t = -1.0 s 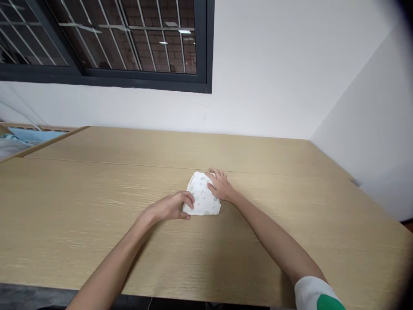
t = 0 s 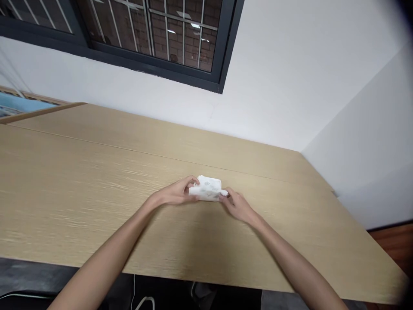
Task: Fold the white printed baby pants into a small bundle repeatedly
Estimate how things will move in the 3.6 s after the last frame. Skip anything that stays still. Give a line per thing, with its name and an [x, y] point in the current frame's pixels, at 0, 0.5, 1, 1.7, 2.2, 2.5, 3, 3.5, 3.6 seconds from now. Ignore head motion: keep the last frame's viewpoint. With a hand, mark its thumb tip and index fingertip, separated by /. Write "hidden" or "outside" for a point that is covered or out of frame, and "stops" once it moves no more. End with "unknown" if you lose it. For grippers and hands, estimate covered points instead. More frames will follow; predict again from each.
left hand: [199, 195]/[200, 185] [198, 184]/[199, 177] [208, 195]/[206, 179] [205, 198]/[205, 181] [203, 184]/[203, 180] [200, 189]/[200, 182] [210, 207]/[212, 199] [203, 191]/[200, 187] [199, 188]/[195, 185]
right hand: [221, 197]/[218, 195] [219, 181]/[223, 174] [210, 194]/[210, 179] [217, 197]/[212, 182] [216, 172]/[216, 162] [211, 170]/[210, 165] [205, 193]/[196, 185] [214, 183]/[214, 171] [214, 183]/[214, 173]

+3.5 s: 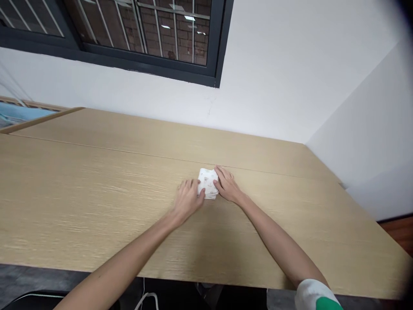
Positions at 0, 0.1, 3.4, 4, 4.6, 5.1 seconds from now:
white printed baby pants: [208, 183] [208, 184] [280, 303] [221, 205] [219, 194] [221, 195]
left hand: [203, 190]/[200, 186] [199, 187]/[195, 184] [237, 253]/[243, 277] [202, 174]/[204, 171] [258, 225]/[245, 221] [260, 242]/[252, 247]
right hand: [214, 181]/[214, 169] [215, 181]/[214, 171] [329, 267]/[328, 257] [239, 172]/[233, 172] [237, 162]/[237, 161] [237, 159]/[237, 156]

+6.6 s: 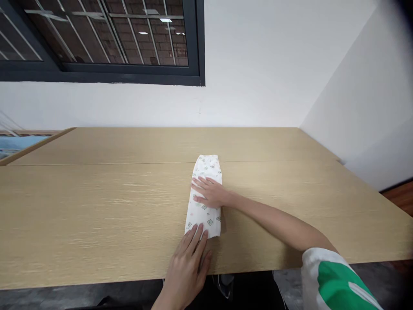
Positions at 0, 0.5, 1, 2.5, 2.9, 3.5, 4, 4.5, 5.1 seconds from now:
white printed baby pants: [205, 196] [206, 197] [207, 192] [209, 179] [207, 179] [205, 178] [206, 181] stops
left hand: [207, 252]/[210, 232] [205, 251]/[213, 233] [197, 237]/[203, 233] [217, 206]/[224, 196] [219, 204]/[212, 194] [201, 196]/[200, 197] [200, 192]/[200, 191] [196, 182]/[197, 177] [202, 187]/[203, 178]
right hand: [194, 199]/[190, 185] [200, 170]/[198, 160] [205, 235]/[207, 222] [198, 198]/[186, 196] [200, 184]/[193, 176] [209, 195]/[209, 185] [220, 186]/[216, 187] [218, 173]/[219, 171] [213, 193]/[207, 175]

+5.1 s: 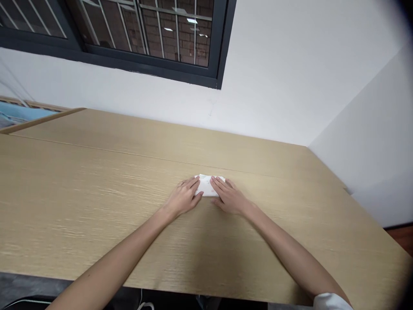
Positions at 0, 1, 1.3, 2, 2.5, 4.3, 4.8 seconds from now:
white printed baby pants: [208, 186] [207, 182] [205, 185] [202, 183] [204, 185] outside outside
left hand: [202, 193]/[203, 183] [199, 189]/[196, 181] [196, 194]/[194, 189] [207, 215]/[212, 199] [198, 191]/[197, 184] outside outside
right hand: [211, 200]/[209, 180] [216, 173]/[224, 158] [206, 172]/[210, 161] [203, 192]/[195, 181] [210, 180]/[211, 169] outside outside/[384, 303]

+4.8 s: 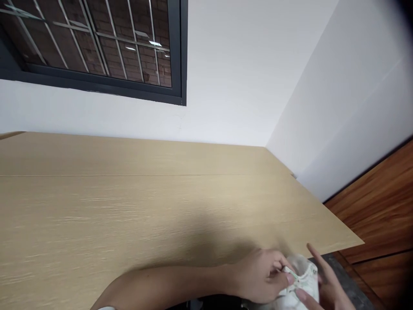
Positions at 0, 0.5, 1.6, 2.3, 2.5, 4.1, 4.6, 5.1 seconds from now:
white printed baby pants: [297, 285] [267, 261] [191, 205] [190, 204] [189, 204] [169, 209] [175, 213] [175, 212]
left hand: [294, 280]/[296, 278] [246, 230]/[246, 232] [179, 179]/[177, 172] [227, 232]/[221, 233] [226, 229]/[218, 226] unknown

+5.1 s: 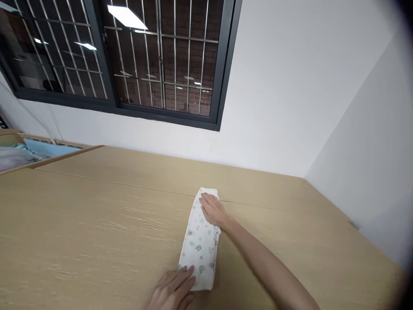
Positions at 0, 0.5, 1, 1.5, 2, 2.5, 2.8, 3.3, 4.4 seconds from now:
white printed baby pants: [201, 240] [204, 235] [209, 223] [208, 219] [207, 222] [208, 219] [209, 220] [209, 214] [211, 214]
left hand: [187, 291]/[196, 281] [190, 281]/[194, 285] [198, 241]/[201, 236] [212, 251]/[211, 246] [212, 249]/[207, 244] [196, 234]/[198, 236] [198, 219]/[200, 217] [205, 231]/[206, 218] [205, 226]/[207, 210]
right hand: [203, 207]/[198, 201] [209, 294]/[206, 292] [217, 206]/[216, 207] [196, 229]/[190, 219] [205, 214]/[201, 201] [212, 256]/[210, 231] [218, 226]/[216, 224] [219, 209]/[220, 202] [219, 223]/[214, 207]

